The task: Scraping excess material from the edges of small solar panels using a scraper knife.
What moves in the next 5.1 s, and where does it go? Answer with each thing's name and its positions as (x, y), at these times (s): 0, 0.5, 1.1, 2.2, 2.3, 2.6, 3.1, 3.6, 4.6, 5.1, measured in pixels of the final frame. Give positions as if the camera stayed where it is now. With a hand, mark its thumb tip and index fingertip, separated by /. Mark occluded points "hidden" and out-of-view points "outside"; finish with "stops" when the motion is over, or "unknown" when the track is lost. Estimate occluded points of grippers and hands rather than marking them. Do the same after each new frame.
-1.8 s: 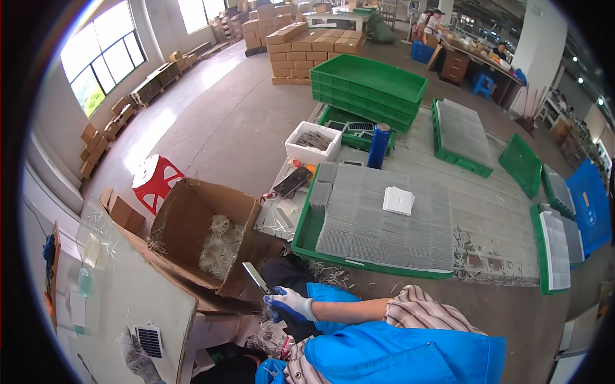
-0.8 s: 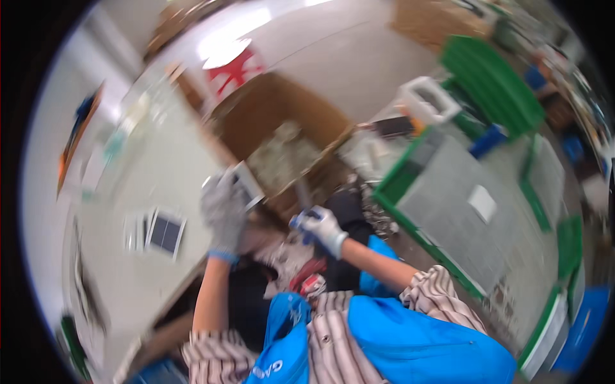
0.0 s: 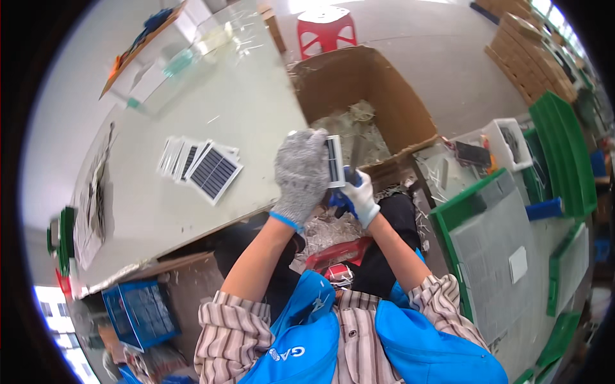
scraper knife: (353, 171) (351, 187) (355, 168) (355, 171) (355, 171) (355, 172) (352, 190) (351, 174) (357, 184) (358, 178)
small solar panel: (327, 162) (331, 162) (332, 161) (331, 163) (327, 161) (330, 156) (333, 159) (327, 164) (338, 161) (339, 159)
left hand: (321, 149)/(323, 137) (321, 152)/(322, 139) (321, 152)/(321, 136) (326, 152)/(311, 134) (322, 151)/(307, 134) (318, 153)/(317, 138) (320, 152)/(319, 135) (316, 156)/(310, 141) (321, 153)/(322, 139) (324, 153)/(320, 136)
right hand: (335, 179)/(335, 175) (328, 195)/(326, 194) (335, 173)/(335, 173) (334, 163)/(330, 160) (334, 173)/(331, 169) (332, 177)/(332, 178) (336, 198)/(348, 178) (338, 172)/(333, 166) (335, 194)/(334, 192) (337, 186)/(353, 169)

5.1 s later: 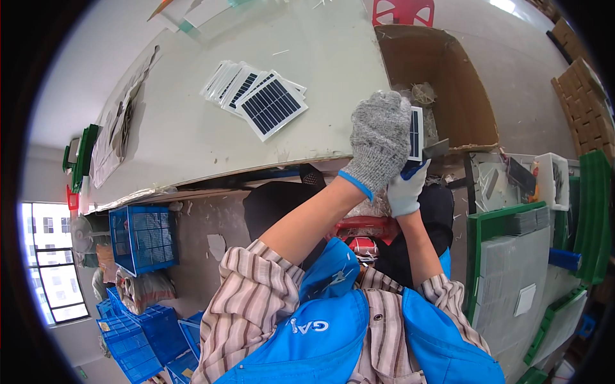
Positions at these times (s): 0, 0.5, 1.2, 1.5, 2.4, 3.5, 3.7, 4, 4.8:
scraper knife: (421, 158) (422, 161) (418, 162) (414, 139) (390, 54) (417, 157) stops
small solar panel: (410, 132) (402, 131) (410, 136) (412, 137) (337, 51) stops
small solar panel: (271, 106) (271, 106) (271, 106) (271, 106) (279, 110) (407, 131) (407, 130) (404, 127) (399, 135)
left hand: (404, 122)/(404, 103) (400, 123)/(392, 101) (402, 126)/(402, 105) (408, 128)/(411, 108) (289, 115)/(282, 96) (401, 120)/(403, 99) (400, 120)/(401, 98) (400, 116)/(400, 100) (394, 120)/(388, 108)
right hand: (397, 159)/(419, 148) (406, 155)/(402, 157) (392, 160)/(410, 147) (396, 122)/(393, 112) (379, 60)/(379, 49) (394, 161)/(405, 149) (400, 136)/(404, 124) (389, 125)/(398, 117) (395, 158)/(394, 155)

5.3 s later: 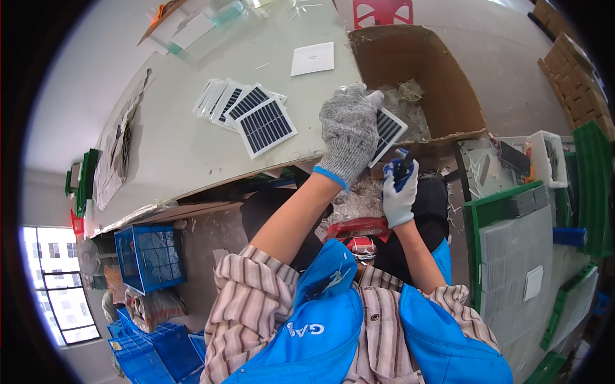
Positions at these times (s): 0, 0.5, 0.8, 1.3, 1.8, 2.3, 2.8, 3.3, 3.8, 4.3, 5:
scraper knife: (406, 162) (404, 137) (406, 126) (408, 173) (442, 319) (434, 324) (426, 329) (432, 210) (413, 197) (409, 201) (414, 207)
small solar panel: (382, 133) (382, 138) (382, 141) (371, 133) (369, 134) (374, 133) (380, 133) (391, 140) (375, 138) (370, 143) (364, 145)
right hand: (389, 170)/(400, 152) (393, 142)/(404, 128) (391, 133)/(395, 129) (391, 174)/(393, 177) (432, 320)/(432, 323) (415, 332)/(416, 337) (419, 331)/(418, 336) (426, 213)/(435, 214) (409, 204)/(418, 201) (409, 215)/(417, 210) (414, 217)/(424, 215)

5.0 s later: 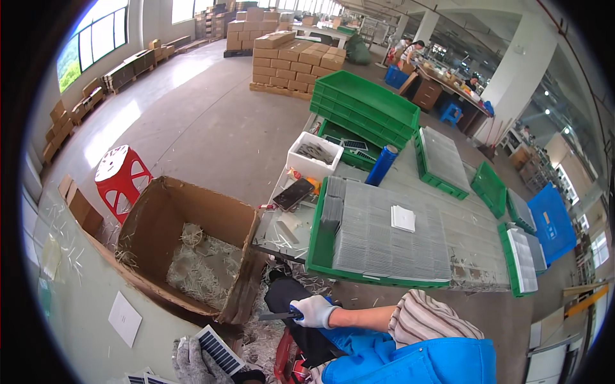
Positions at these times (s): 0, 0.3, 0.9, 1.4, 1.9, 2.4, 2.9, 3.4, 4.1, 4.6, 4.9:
scraper knife: (287, 315) (278, 315) (278, 316) (282, 318) (274, 330) (304, 320) (318, 326) (299, 307) (219, 323) (225, 318) (225, 316)
small solar panel: (217, 351) (216, 347) (206, 335) (203, 331) (201, 329) (194, 321) (192, 321) (193, 331) (196, 328) (198, 325) (198, 320)
left hand: (205, 350)/(195, 341) (202, 350)/(192, 340) (194, 340)/(185, 332) (191, 335)/(184, 329) (186, 332)/(182, 327) (179, 324)/(173, 320) (179, 324)/(175, 321) (181, 334)/(176, 329) (183, 329)/(175, 321) (187, 326)/(175, 317) (188, 321)/(173, 311)
right hand: (296, 319)/(298, 310) (288, 319)/(288, 310) (288, 320)/(287, 310) (292, 321)/(291, 310) (287, 331)/(283, 322) (318, 337)/(310, 312) (337, 334)/(324, 322) (309, 320)/(308, 311) (223, 337)/(223, 335) (227, 334)/(226, 332) (228, 332)/(227, 329)

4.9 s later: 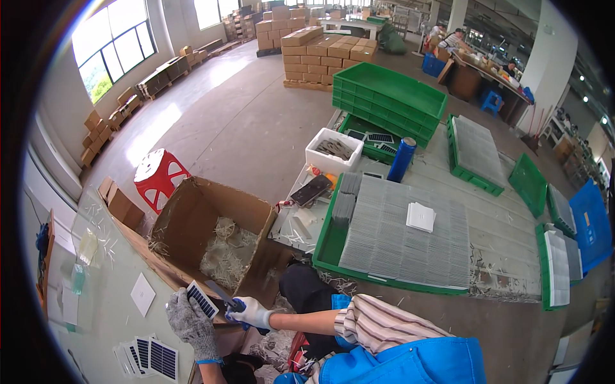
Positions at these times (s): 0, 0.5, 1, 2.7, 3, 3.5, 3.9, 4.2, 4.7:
scraper knife: (230, 300) (242, 312) (241, 291) (238, 290) (201, 261) (250, 287) (242, 298) (234, 273) (245, 300)
small solar panel: (200, 300) (200, 309) (202, 309) (198, 309) (201, 313) (207, 319) (209, 314) (210, 313) (209, 320)
left hand: (191, 300)/(180, 291) (192, 304)/(183, 292) (199, 295)/(193, 286) (200, 296)/(189, 288) (200, 297)/(186, 291) (206, 298)/(195, 293) (199, 301)/(192, 297) (200, 301)/(193, 296) (207, 305)/(200, 297)
right hand: (230, 315)/(230, 313) (240, 323)/(242, 321) (234, 307)/(231, 302) (229, 302)/(226, 293) (215, 288)/(208, 289) (243, 304)/(242, 300) (242, 306)/(232, 291) (235, 283)/(231, 269) (235, 313)/(237, 314)

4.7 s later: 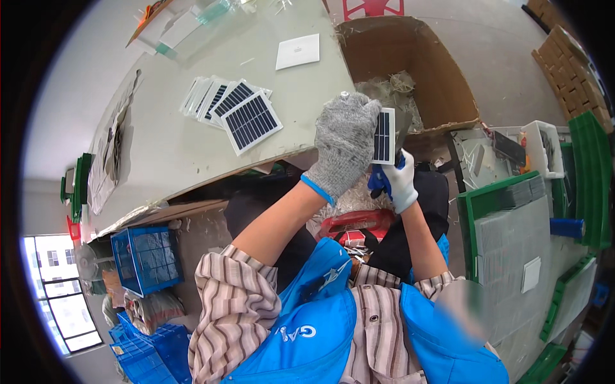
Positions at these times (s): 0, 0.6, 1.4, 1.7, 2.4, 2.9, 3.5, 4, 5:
scraper knife: (400, 154) (397, 142) (395, 139) (394, 137) (401, 136) (407, 135) (362, 29) (430, 116) (395, 157)
small solar panel: (378, 135) (377, 125) (380, 125) (369, 122) (381, 121) (367, 121) (301, 51) stops
small solar panel: (252, 122) (252, 122) (252, 122) (252, 122) (252, 122) (252, 122) (244, 116) (257, 95) (374, 119)
left hand: (373, 119)/(376, 106) (368, 112)/(374, 99) (381, 119)/(378, 98) (361, 110)/(361, 94) (372, 112)/(372, 95) (360, 111)/(362, 92) (300, 143)/(281, 101) (270, 112)/(273, 95) (363, 106)/(364, 89)
right hand: (377, 153)/(376, 155) (374, 144)/(371, 143) (373, 111)/(369, 101) (373, 144)/(372, 144) (374, 126)/(374, 115) (393, 134)/(389, 137) (328, 48)/(321, 37) (409, 115)/(410, 110) (357, 174)/(364, 159)

